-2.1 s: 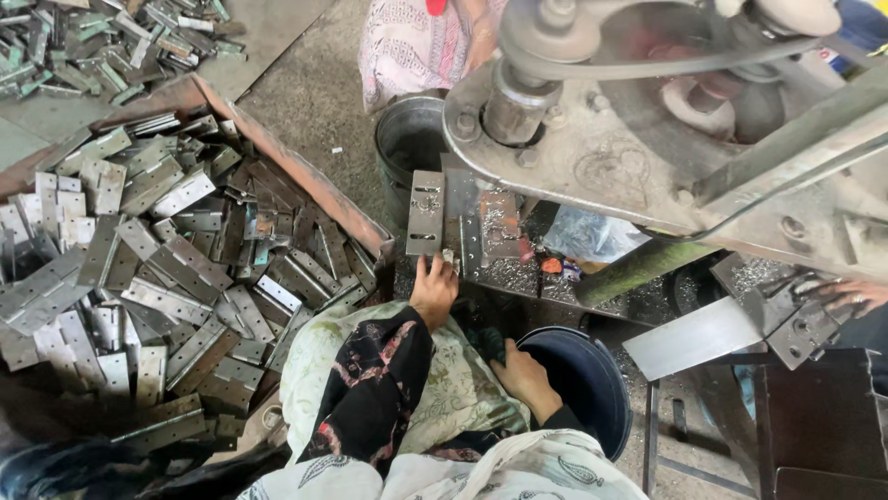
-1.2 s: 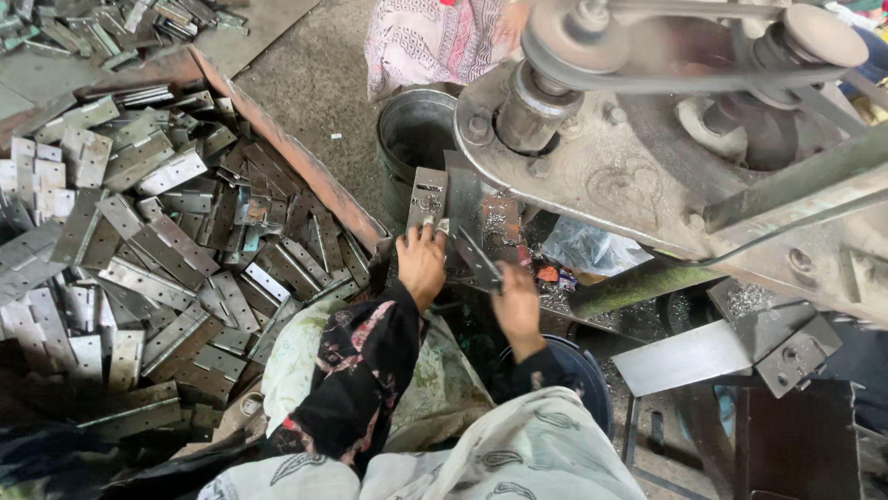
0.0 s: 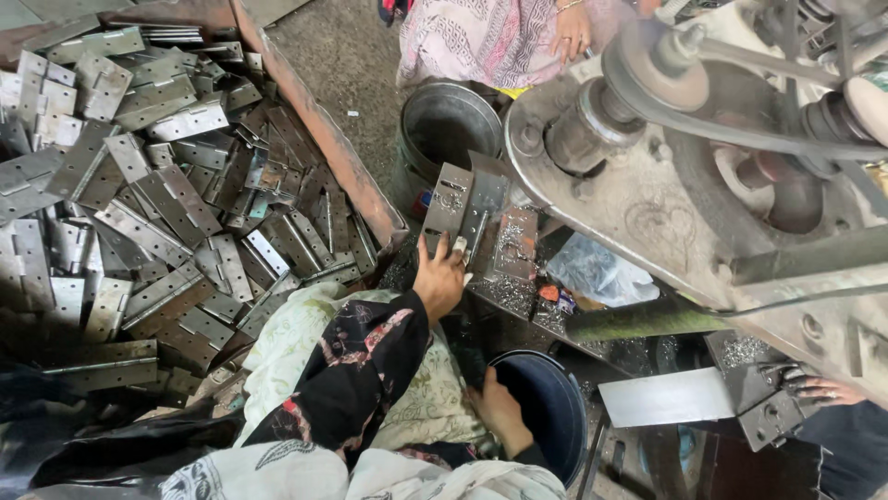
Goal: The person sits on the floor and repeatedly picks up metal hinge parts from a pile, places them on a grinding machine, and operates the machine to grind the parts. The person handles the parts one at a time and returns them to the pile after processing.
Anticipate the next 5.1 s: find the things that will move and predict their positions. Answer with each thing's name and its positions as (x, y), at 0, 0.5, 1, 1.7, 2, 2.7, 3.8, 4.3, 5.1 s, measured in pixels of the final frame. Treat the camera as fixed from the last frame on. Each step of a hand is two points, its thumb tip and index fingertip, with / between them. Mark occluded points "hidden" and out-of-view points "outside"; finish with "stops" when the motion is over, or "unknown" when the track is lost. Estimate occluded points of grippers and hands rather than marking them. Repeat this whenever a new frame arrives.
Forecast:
steel butt hinge: (479, 233) (483, 217) (482, 217) (487, 201) (491, 191) stops
steel butt hinge: hidden hidden hidden hidden hidden (238, 260) (244, 260) (267, 243) (467, 240)
dark green machine lever: (469, 358) (466, 362) (465, 358) (471, 363) (465, 363) (495, 348) (499, 348) (491, 346) (467, 355)
left hand: (461, 273)/(462, 254) (467, 263)/(464, 248) (466, 264)/(463, 250) (472, 240)/(468, 231) (472, 233)/(467, 221) (330, 243)/(330, 220) (293, 283)/(288, 265) (284, 254)/(282, 229) (464, 275)/(460, 253)
right hand: (468, 385)/(488, 365) (464, 391)/(485, 371) (457, 383)/(480, 358) (468, 389)/(489, 371) (457, 386)/(484, 359) (497, 372)/(516, 352) (499, 372)/(517, 359) (492, 373)/(509, 357) (466, 378)/(488, 361)

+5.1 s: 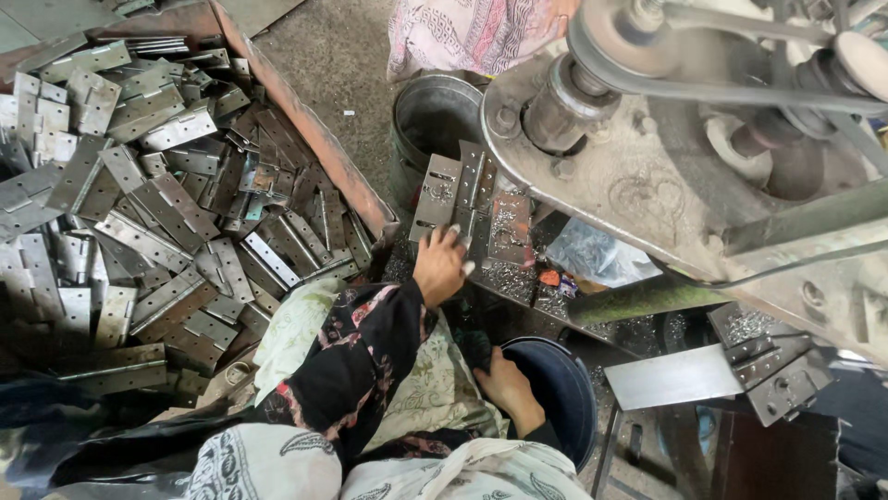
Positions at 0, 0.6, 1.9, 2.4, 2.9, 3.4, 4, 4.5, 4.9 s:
steel butt hinge: (466, 232) (478, 230) (483, 203) (489, 193) (490, 180) (486, 206) (476, 226) (492, 271) (476, 253)
dark green machine lever: (476, 347) (474, 349) (478, 350) (477, 353) (476, 356) (485, 351) (480, 334) (477, 308) (480, 319)
left hand: (467, 268)/(461, 246) (465, 264)/(465, 248) (477, 255)/(474, 245) (482, 237)/(480, 226) (481, 220)/(476, 210) (479, 236)/(470, 226) (455, 268)/(459, 249) (465, 261)/(473, 246) (447, 251)/(445, 223)
right hand: (476, 371)/(497, 352) (470, 376)/(492, 355) (471, 370)/(490, 355) (470, 375)/(493, 348) (469, 375)/(494, 351) (487, 369)/(507, 354) (478, 352)/(498, 342) (506, 287)/(516, 277) (488, 290)/(499, 266)

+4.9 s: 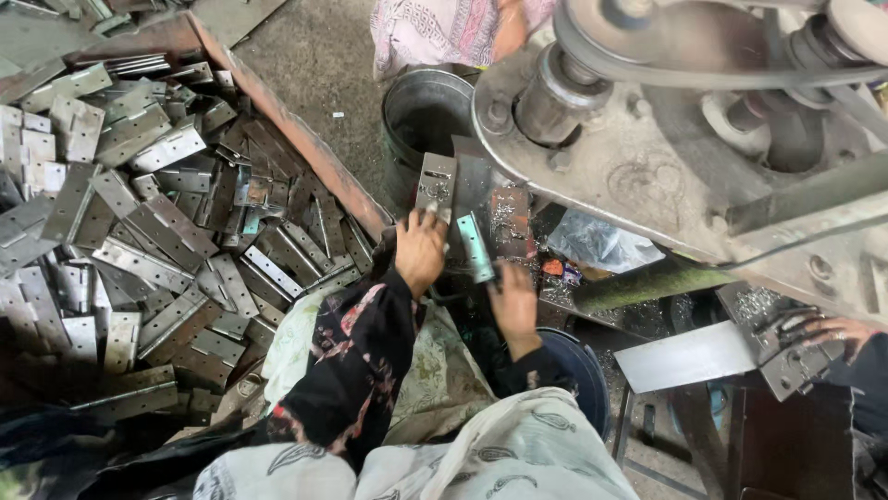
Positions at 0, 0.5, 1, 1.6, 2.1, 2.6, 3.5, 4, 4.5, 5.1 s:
steel butt hinge: (475, 247) (473, 220) (474, 217) (474, 201) (479, 192) (480, 186) (480, 171) stops
dark green machine lever: (483, 312) (487, 325) (483, 341) (485, 345) (487, 347) (486, 349) (488, 344) (494, 342) (502, 336) (523, 316)
left hand: (445, 247)/(441, 220) (460, 259)/(463, 244) (465, 264)/(461, 246) (468, 246)/(461, 235) (475, 224)/(470, 213) (480, 226)/(474, 217) (478, 220)/(475, 201) (477, 224)/(475, 202) (469, 233)/(469, 206) (275, 311)/(261, 297)
right hand: (490, 283)/(499, 258) (484, 336)/(499, 307) (479, 364)/(502, 342) (481, 367)/(503, 346) (484, 373)/(506, 353) (479, 371)/(502, 345) (483, 369)/(504, 346) (491, 368)/(511, 341) (498, 355)/(515, 339) (525, 337)/(548, 316)

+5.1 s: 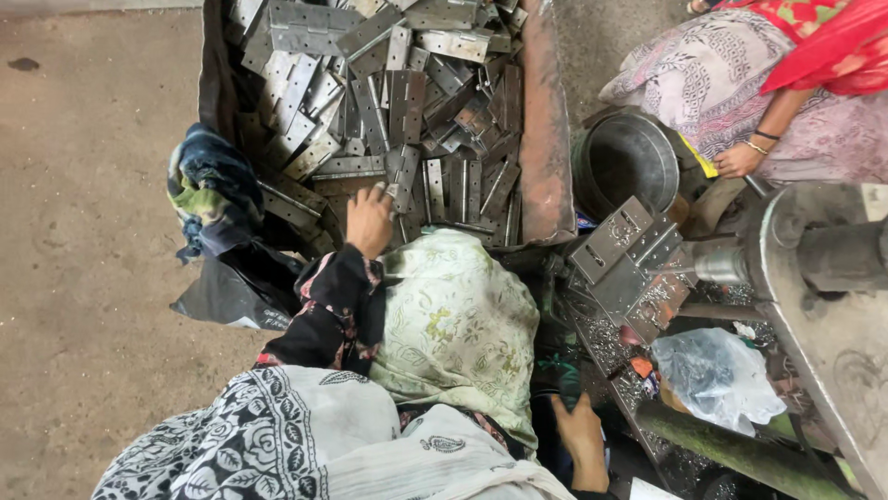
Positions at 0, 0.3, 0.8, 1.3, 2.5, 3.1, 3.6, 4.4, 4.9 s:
steel butt hinge: (350, 167) (349, 171) (384, 192) (399, 168) (610, 291) (615, 279) (619, 281) (622, 278) (634, 266)
dark green machine lever: (562, 378) (567, 381) (564, 379) (550, 370) (528, 378) (533, 380) (521, 379) (529, 378) (517, 380)
left hand: (391, 215)/(390, 197) (384, 208)/(371, 178) (397, 227)/(409, 215) (384, 196)/(395, 181) (551, 341)/(582, 339) (562, 303)/(565, 292) (576, 302)/(576, 288) (574, 299)/(577, 283) (585, 290)/(588, 274)
right hand: (554, 396)/(583, 395) (557, 398)/(585, 396) (555, 396)/(582, 397) (537, 392)/(557, 393) (522, 393)/(550, 390) (526, 394)/(550, 394) (508, 387)/(533, 388) (518, 391)/(540, 391) (505, 390)/(523, 394)

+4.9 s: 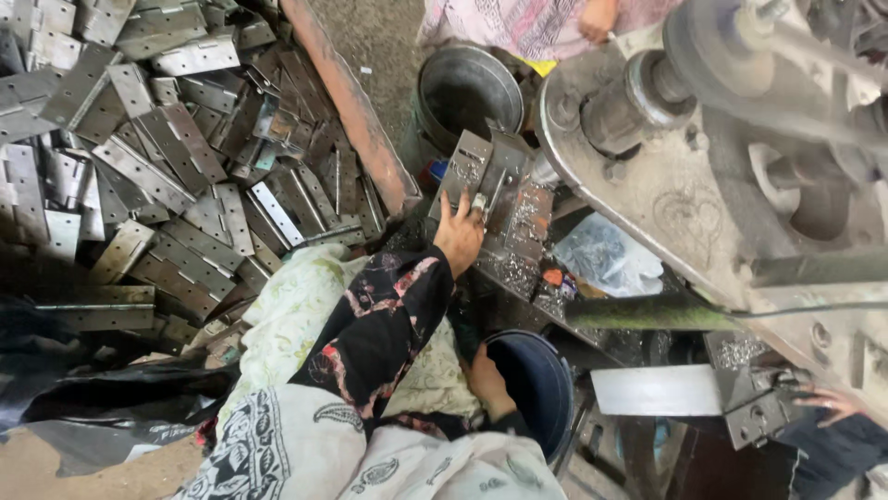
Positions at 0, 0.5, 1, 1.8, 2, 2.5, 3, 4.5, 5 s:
steel butt hinge: (495, 194) (505, 180) (507, 167) (511, 164) (508, 165) (488, 221) (484, 222) (488, 209) (487, 202)
dark green machine lever: (466, 339) (466, 341) (468, 341) (465, 342) (474, 338) (477, 322) (481, 312) (479, 329) (475, 330)
left hand: (480, 231)/(478, 214) (491, 218)/(488, 206) (494, 203)/(490, 190) (493, 206)/(488, 192) (493, 208)/(487, 196) (458, 256)/(462, 239) (483, 234)/(485, 222) (470, 241)/(471, 229) (473, 237)/(471, 223)
right hand: (459, 354)/(478, 348) (453, 356)/(478, 340) (457, 357)/(485, 340) (453, 359)/(475, 337) (469, 355)/(489, 345) (474, 341)/(497, 326) (480, 314)/(497, 305) (474, 348)/(495, 335) (475, 346)/(494, 328)

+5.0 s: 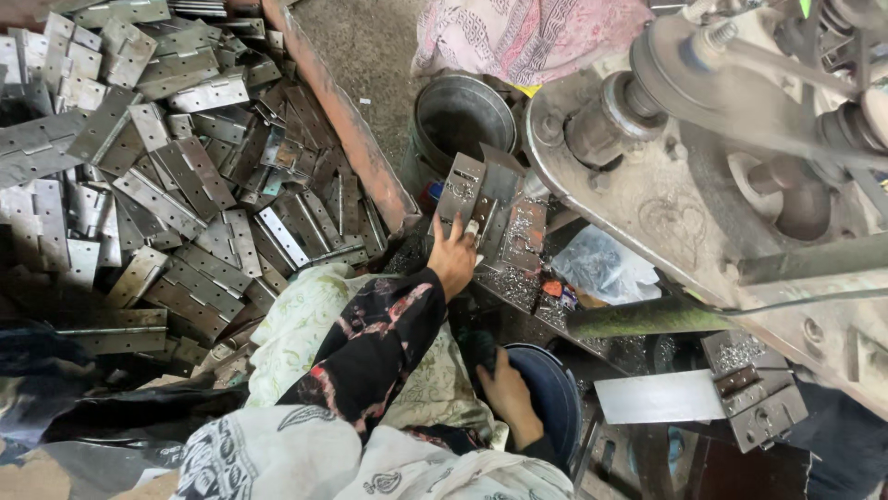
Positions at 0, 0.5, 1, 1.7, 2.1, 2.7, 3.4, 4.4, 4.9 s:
steel butt hinge: (484, 222) (490, 209) (497, 195) (500, 185) (502, 182) (494, 189) stops
steel butt hinge: (136, 278) (136, 278) (136, 278) (136, 278) (136, 278) (136, 278) (136, 278) (141, 283) (195, 258)
dark green machine lever: (479, 349) (468, 353) (469, 355) (469, 357) (486, 347) (489, 341) (514, 333) (511, 330) (506, 329)
left hand: (472, 257)/(470, 243) (476, 250)/(471, 236) (492, 233)/(488, 218) (485, 229)/(482, 217) (485, 230)/(484, 219) (441, 218)/(435, 200) (247, 307)/(222, 289) (202, 283)/(203, 247) (245, 262)/(253, 241)
right hand: (479, 365)/(497, 346) (459, 373)/(479, 351) (465, 375)/(487, 354) (461, 379)/(484, 359) (481, 370)/(499, 353) (486, 361)/(505, 347) (514, 352)/(538, 337) (513, 350)/(534, 338) (507, 350)/(525, 339)

